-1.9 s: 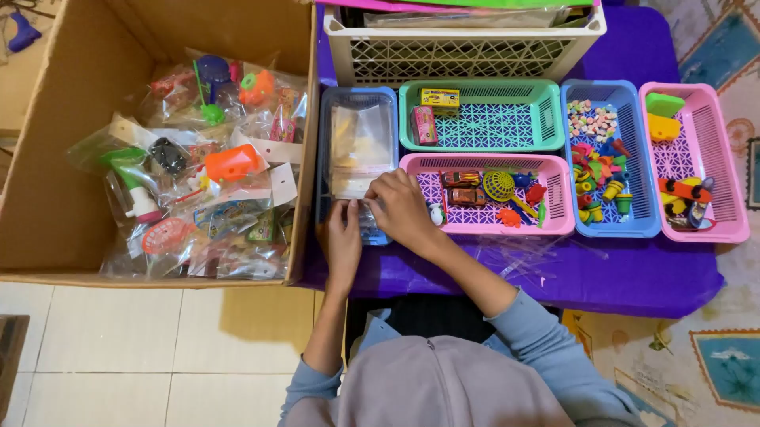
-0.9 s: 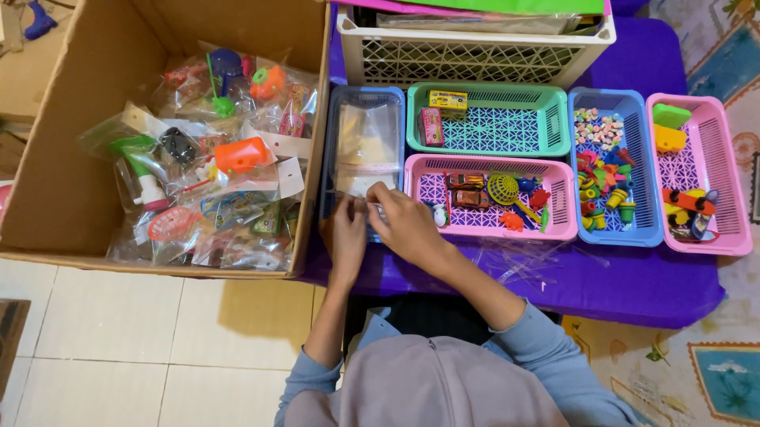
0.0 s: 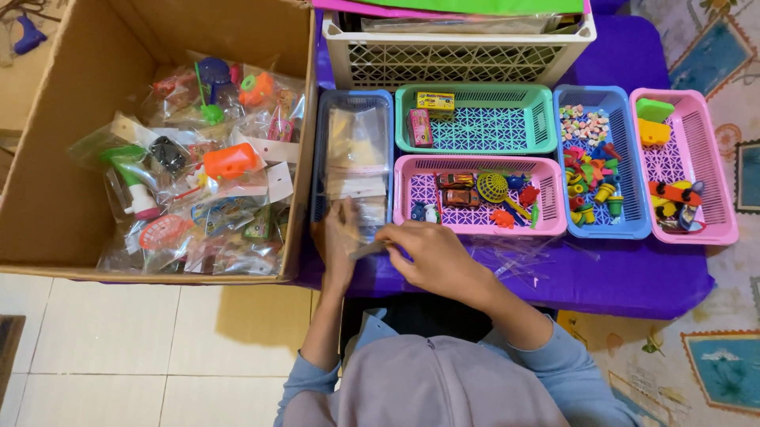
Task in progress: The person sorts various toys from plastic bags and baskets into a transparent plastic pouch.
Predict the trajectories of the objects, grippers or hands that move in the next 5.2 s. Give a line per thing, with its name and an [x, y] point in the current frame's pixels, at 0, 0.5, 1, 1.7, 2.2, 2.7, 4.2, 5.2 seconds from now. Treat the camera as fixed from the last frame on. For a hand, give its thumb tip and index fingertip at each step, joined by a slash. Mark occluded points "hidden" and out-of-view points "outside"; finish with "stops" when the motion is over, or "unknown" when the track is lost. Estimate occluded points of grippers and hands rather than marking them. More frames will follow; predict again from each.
clear plastic pouch with white header: [360, 237] [388, 236] [427, 239] [491, 251] [496, 250] [491, 258] [442, 254] [501, 255]
left hand: [350, 197]/[354, 213] [360, 204]/[372, 196] [406, 213]/[408, 210] [489, 246]/[482, 237] [485, 229]/[488, 236] [469, 220]/[487, 239] [419, 261]/[428, 244] [490, 260]/[484, 228]
right hand: [389, 248]/[380, 242] [424, 251]/[417, 248] [449, 252]/[446, 238] [500, 245]/[506, 244] [525, 235]/[508, 222] [509, 234]/[504, 204] [459, 245]/[456, 243] [537, 234]/[531, 229]

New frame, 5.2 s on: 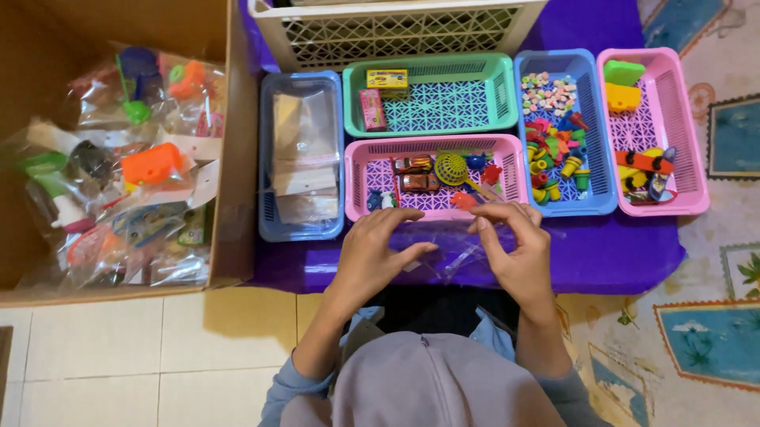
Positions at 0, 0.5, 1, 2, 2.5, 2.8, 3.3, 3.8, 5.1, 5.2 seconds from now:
clear plastic pouch with white header: [442, 243] [515, 227] [550, 203] [562, 207] [564, 208] [559, 213] [538, 212] [504, 210] [483, 222] [483, 222]
orange and yellow toy skateboard: [644, 161] [644, 161] [644, 161] [687, 144] [695, 143] [713, 166] [658, 179] [619, 183] [560, 192] [551, 196]
left hand: [433, 249]/[425, 215] [497, 217]/[498, 216] [544, 194]/[543, 194] [560, 194]/[559, 193] [564, 196]/[561, 196] [562, 201]/[558, 200] [527, 209]/[526, 203] [483, 212]/[484, 207] [458, 231]/[457, 227] [456, 233]/[455, 230]
right hand: [480, 218]/[471, 214] [615, 196]/[611, 185] [684, 170]/[690, 155] [695, 153]/[695, 137] [718, 143]/[718, 136] [757, 159]/[757, 150] [677, 191]/[696, 164] [658, 193]/[657, 186] [606, 194]/[589, 192] [590, 195]/[577, 197]

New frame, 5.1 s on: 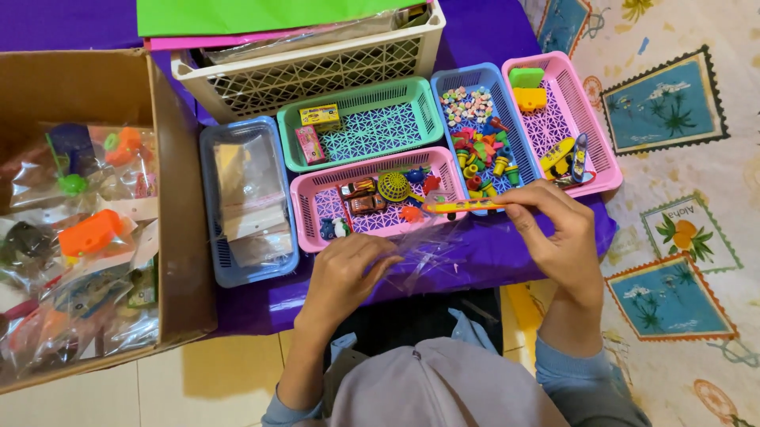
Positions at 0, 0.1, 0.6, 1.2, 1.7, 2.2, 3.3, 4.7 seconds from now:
clear plastic pouch with white header: [418, 243] [418, 243] [396, 258] [391, 268] [395, 274] [395, 281] [391, 289] [401, 280]
orange and yellow toy skateboard: [470, 206] [463, 212] [428, 248] [389, 258] [392, 271] [391, 278] [383, 291] [391, 278]
left hand: [397, 255]/[396, 251] [397, 257]/[394, 255] [374, 263]/[374, 260] [359, 270]/[368, 259] [386, 292]/[391, 271] [383, 294]/[385, 273] [380, 301]/[382, 270] [377, 291]/[378, 273]
right hand: [508, 202]/[494, 202] [495, 206]/[485, 209] [463, 242]/[452, 238] [420, 247]/[411, 246] [412, 256]/[403, 254] [418, 329]/[401, 270] [410, 293]/[400, 292] [434, 271]/[438, 221]

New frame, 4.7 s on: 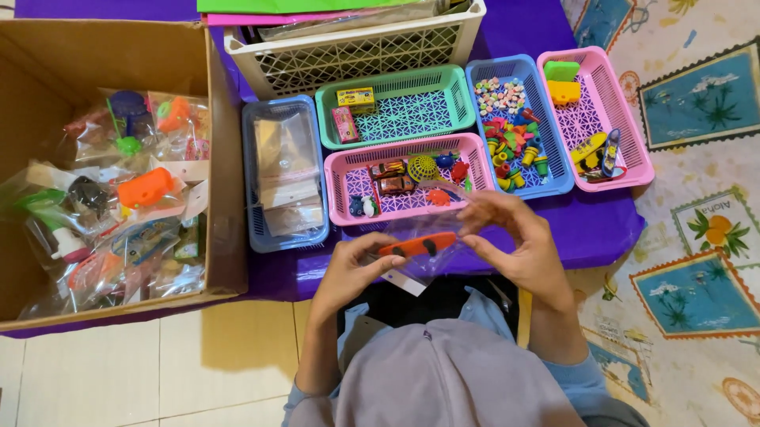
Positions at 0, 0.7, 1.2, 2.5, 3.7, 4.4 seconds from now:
clear plastic pouch with white header: [427, 249] [430, 246] [427, 248] [408, 267] [396, 258] [366, 261]
orange and yellow toy skateboard: [418, 247] [427, 245] [425, 251] [418, 264] hidden hidden
left hand: [402, 261]/[404, 244] [411, 258]/[416, 241] [412, 267]/[416, 249] [406, 255]/[413, 227] [392, 254]/[400, 228] [393, 254]/[403, 225]
right hand: [462, 240]/[469, 191] [457, 230]/[452, 228] [458, 229]/[458, 221] [439, 244]/[434, 238] [402, 235]/[395, 233] [405, 226]/[403, 227]

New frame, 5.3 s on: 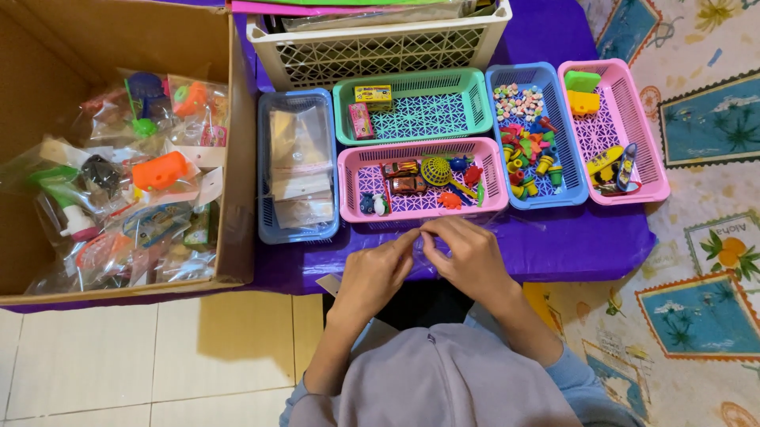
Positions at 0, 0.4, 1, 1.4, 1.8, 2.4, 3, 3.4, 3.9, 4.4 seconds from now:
clear plastic pouch with white header: [370, 266] [364, 269] [361, 268] [372, 253] [372, 247] [366, 242] [381, 245] [387, 252] [397, 257] [407, 266]
orange and yellow toy skateboard: hidden hidden hidden [386, 255] [375, 236] [365, 236] [381, 242] [387, 247] [396, 255] [409, 269]
left hand: [408, 253]/[420, 232] [401, 259]/[413, 237] [396, 261]/[410, 238] [378, 247]/[397, 221] [360, 223]/[370, 201] [343, 214]/[355, 196] [355, 213]/[358, 188] [353, 212]/[362, 193] [367, 219]/[378, 205] [389, 238]/[398, 228]
right hand: [423, 233]/[420, 231] [418, 237]/[416, 236] [415, 238]/[415, 234] [444, 216]/[445, 217] [492, 210]/[494, 211] [470, 224]/[473, 226] [474, 227]/[472, 227] [483, 225]/[480, 218] [457, 226]/[450, 213] [439, 236]/[425, 222]

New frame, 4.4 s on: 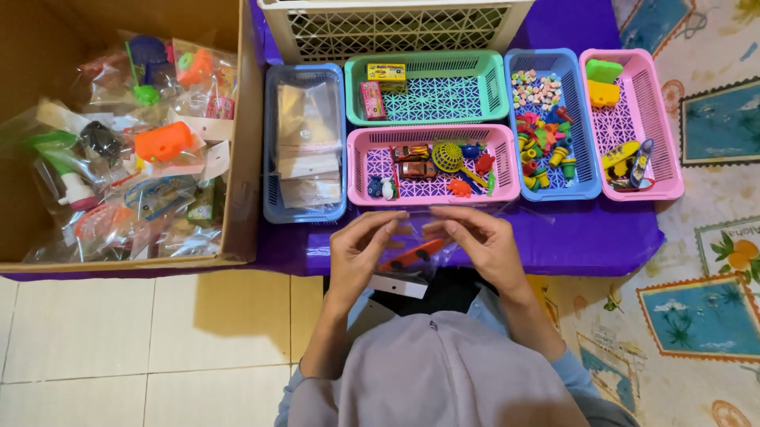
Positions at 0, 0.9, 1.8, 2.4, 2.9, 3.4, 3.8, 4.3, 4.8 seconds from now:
clear plastic pouch with white header: [410, 253] [392, 273] [398, 238] [396, 232] [389, 230] [388, 242] [412, 239] [395, 250] [387, 243]
orange and yellow toy skateboard: [412, 255] [394, 268] [400, 241] [400, 235] [395, 230] [393, 240] [417, 236] [397, 253] [387, 246]
left hand: [393, 223]/[403, 214] [359, 226]/[361, 220] [359, 220]/[373, 231] [366, 213]/[378, 228] [370, 207]/[373, 215] [361, 216]/[364, 223] [336, 214]/[343, 219] [388, 241]/[389, 238] [376, 242]/[382, 238]
right hand: [444, 224]/[430, 209] [408, 222]/[394, 213] [426, 225]/[421, 238] [440, 224]/[427, 234] [439, 213]/[422, 222] [416, 223]/[411, 226] [431, 218]/[428, 223] [403, 246]/[401, 247] [410, 260]/[404, 192]

